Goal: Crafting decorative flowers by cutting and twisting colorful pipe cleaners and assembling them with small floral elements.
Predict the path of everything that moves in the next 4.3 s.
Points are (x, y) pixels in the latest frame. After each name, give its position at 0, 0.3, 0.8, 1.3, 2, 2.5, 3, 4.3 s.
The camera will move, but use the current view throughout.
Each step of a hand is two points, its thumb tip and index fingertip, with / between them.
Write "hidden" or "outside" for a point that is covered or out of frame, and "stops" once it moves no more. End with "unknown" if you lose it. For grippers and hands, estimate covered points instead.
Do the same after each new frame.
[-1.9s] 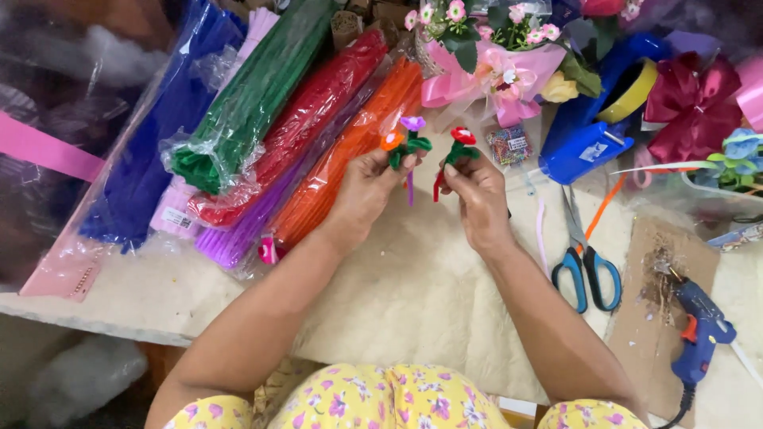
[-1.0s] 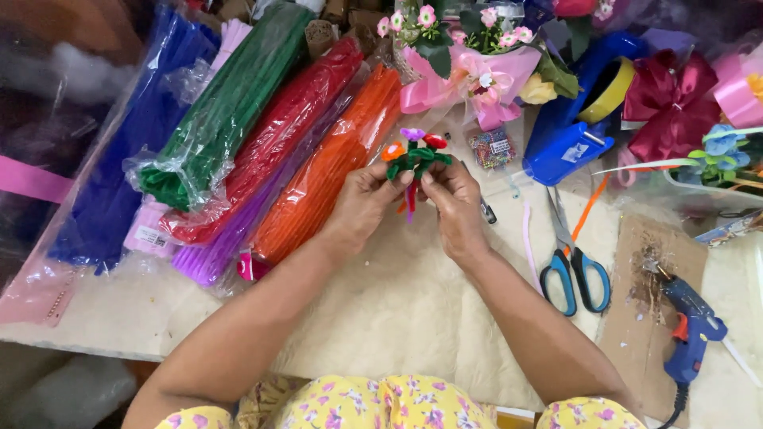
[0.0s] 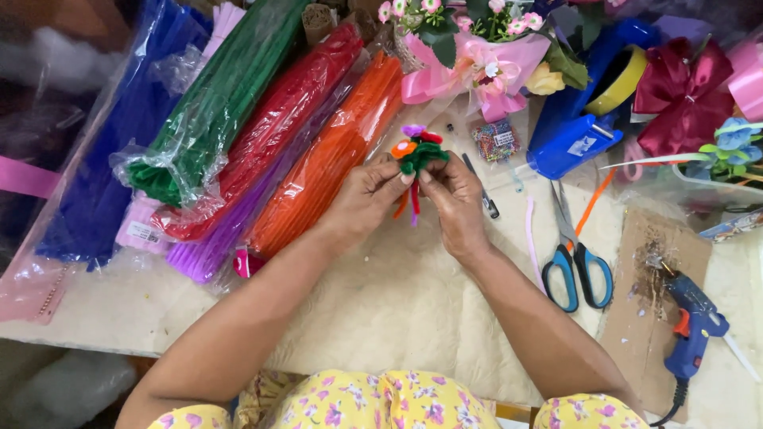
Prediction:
purple pipe cleaner flower: (415, 147) (412, 145) (416, 143) (414, 147) (416, 155) (428, 161) (434, 174) (424, 193)
red pipe cleaner flower: (430, 150) (427, 152) (432, 150) (431, 149) (434, 163) (446, 167) (451, 172) hidden
left hand: (409, 176)/(420, 182) (418, 180)/(425, 177) (416, 179)/(422, 169) (418, 177)/(419, 166) (413, 179)/(416, 180) (412, 183)/(415, 187) (413, 186)/(418, 189) (410, 188)/(411, 197)
right hand: (419, 172)/(423, 173) (415, 178)/(418, 178) (429, 172)/(422, 176) (430, 169)/(422, 174) (461, 157)/(445, 134) (448, 162)/(439, 152) (450, 165)/(436, 160) (430, 195)/(427, 188)

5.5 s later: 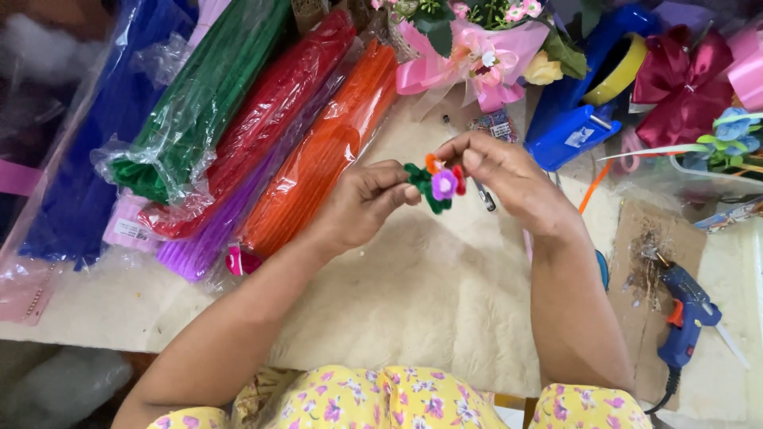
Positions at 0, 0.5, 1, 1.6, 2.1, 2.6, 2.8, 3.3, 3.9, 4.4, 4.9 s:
orange pipe cleaner flower: (427, 166) hidden hidden (402, 145) (405, 152) (405, 162) (403, 161) (405, 151) (398, 143) (404, 154) (394, 143)
purple pipe cleaner flower: (441, 187) (412, 152) (411, 152) (417, 158) (426, 163) (426, 172) (432, 165) (419, 164) (409, 145) (420, 161) (404, 144)
red pipe cleaner flower: (458, 180) (438, 149) (437, 151) (439, 160) (443, 156) (445, 144) (447, 142) (439, 149) (436, 142) (440, 145) (429, 138)
left hand: (415, 187)/(420, 196) (406, 172)/(410, 178) (407, 174)/(410, 181) (404, 166)/(405, 186) (406, 164)/(405, 172) (400, 172)/(405, 176) (404, 174)/(407, 170) (409, 177)/(416, 168) (402, 170)/(412, 169) (408, 181)/(412, 187) (401, 169)/(406, 173)
right hand: (469, 149)/(443, 161) (433, 164)/(427, 150) (415, 173)/(424, 159) (411, 174)/(423, 166) (418, 172)/(428, 161) (427, 162)/(434, 148) (427, 162)/(432, 149) (413, 172)/(430, 161) (419, 163)/(428, 151) (421, 167)/(432, 150) (439, 150)/(425, 138)

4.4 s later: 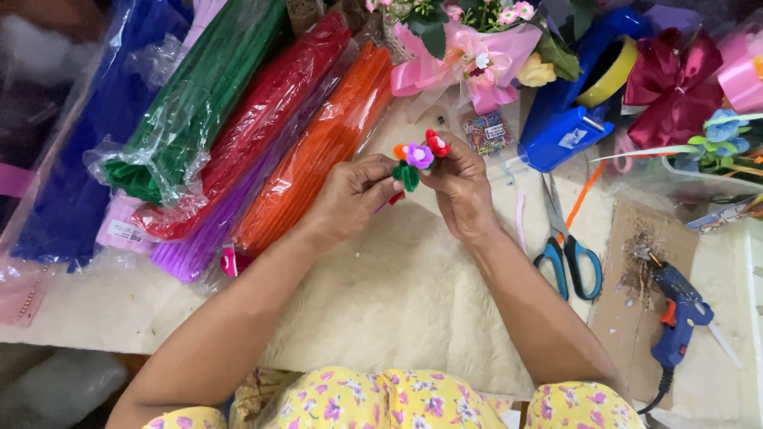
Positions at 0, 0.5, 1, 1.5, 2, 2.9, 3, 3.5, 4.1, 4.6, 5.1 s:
orange pipe cleaner flower: (399, 155) (390, 144) (398, 150) (401, 157) (394, 158) (412, 184) (413, 189) (400, 162) (413, 181) (418, 194) (407, 167)
purple pipe cleaner flower: (415, 162) (399, 145) (410, 153) (415, 162) (414, 169) (427, 197) (427, 204) (418, 172) (435, 192) (436, 208) (431, 173)
red pipe cleaner flower: (435, 147) (424, 139) (435, 152) (434, 152) (422, 146) (439, 183) (441, 186) (427, 156) (429, 165) (435, 177) (416, 151)
left hand: (403, 182)/(407, 188) (397, 170)/(402, 174) (403, 176)/(412, 182) (405, 184)/(414, 178) (396, 176)/(402, 172) (406, 201)/(405, 208) (407, 207)/(406, 216) (401, 185)/(402, 192) (399, 184)/(408, 180) (402, 198)/(416, 196) (391, 180)/(401, 168)
right hand: (416, 168)/(427, 151) (434, 151)/(421, 139) (430, 158)/(438, 142) (426, 159)/(437, 148) (424, 156)/(429, 124) (440, 179)/(427, 177) (445, 183)/(431, 182) (447, 158)/(417, 150) (440, 166)/(422, 155) (444, 180)/(426, 170) (422, 190)/(415, 149)

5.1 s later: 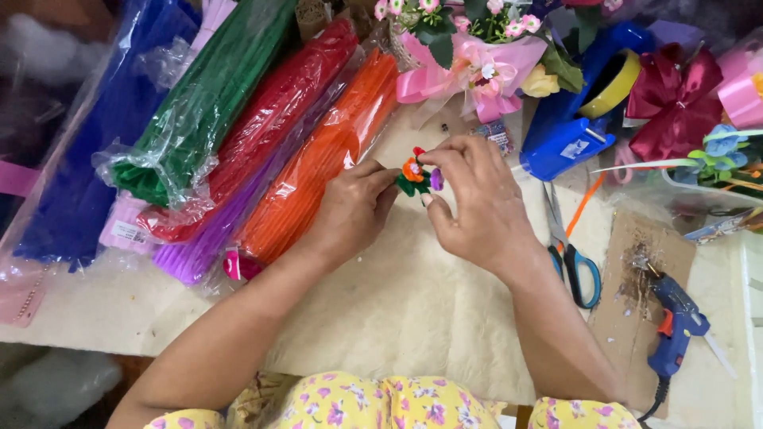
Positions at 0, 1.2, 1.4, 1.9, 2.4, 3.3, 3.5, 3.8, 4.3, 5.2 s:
orange pipe cleaner flower: (410, 174) (427, 214) (425, 215) (423, 215) (404, 171) (404, 169) (401, 171) (397, 171) (384, 158) (412, 191)
purple pipe cleaner flower: (434, 181) (434, 241) (433, 240) (436, 251) (439, 184) (441, 182) (441, 181) (438, 185) (411, 195) (430, 229)
red pipe cleaner flower: (420, 158) hidden hidden hidden (432, 162) (429, 158) (430, 154) (427, 153) (414, 143) (448, 188)
left hand: (394, 187)/(405, 176) (412, 222)/(408, 227) (412, 222)/(404, 226) (416, 230)/(415, 235) (401, 186)/(404, 191) (395, 188)/(399, 194) (395, 181)/(402, 183) (394, 178)/(403, 178) (389, 172)/(395, 180) (419, 203)/(417, 218)
right hand: (426, 198)/(419, 157) (437, 214)/(434, 206) (435, 215)/(433, 209) (430, 219)/(426, 207) (433, 200)/(428, 186) (410, 193)/(423, 183) (478, 165)/(480, 162) (435, 184)/(433, 175) (402, 196)/(408, 189) (451, 202)/(434, 173)

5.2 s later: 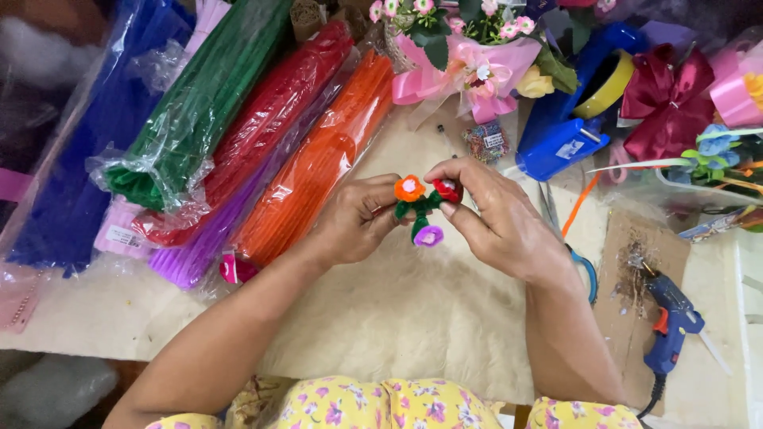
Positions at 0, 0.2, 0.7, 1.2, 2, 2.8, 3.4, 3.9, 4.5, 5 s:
orange pipe cleaner flower: (408, 194) (405, 186) (376, 154) (393, 176) (388, 167) (399, 159) (397, 176) stops
purple pipe cleaner flower: (426, 232) (423, 222) (412, 170) (419, 175) (404, 167) (413, 155) (422, 179) (438, 167) (459, 163) (452, 165)
red pipe cleaner flower: (444, 192) (441, 187) (403, 143) (415, 154) (429, 166) (434, 177) (418, 214) (426, 203) stops
left hand: (415, 206)/(413, 222) (412, 208)/(415, 219) (384, 177)/(391, 182) (387, 184)/(393, 193) (404, 188)/(408, 199) (415, 174)/(419, 185) (400, 196)/(398, 201) (413, 185)/(410, 199) (401, 183)/(386, 177) (419, 213)/(410, 195)
right hand: (447, 205)/(429, 177) (442, 198)/(425, 170) (428, 188)/(426, 159) (426, 181)/(418, 172) (430, 171)/(420, 142) (437, 178)/(423, 160) (412, 195)/(412, 174) (431, 172)/(424, 165) (457, 166)/(457, 158) (449, 170)/(450, 164)

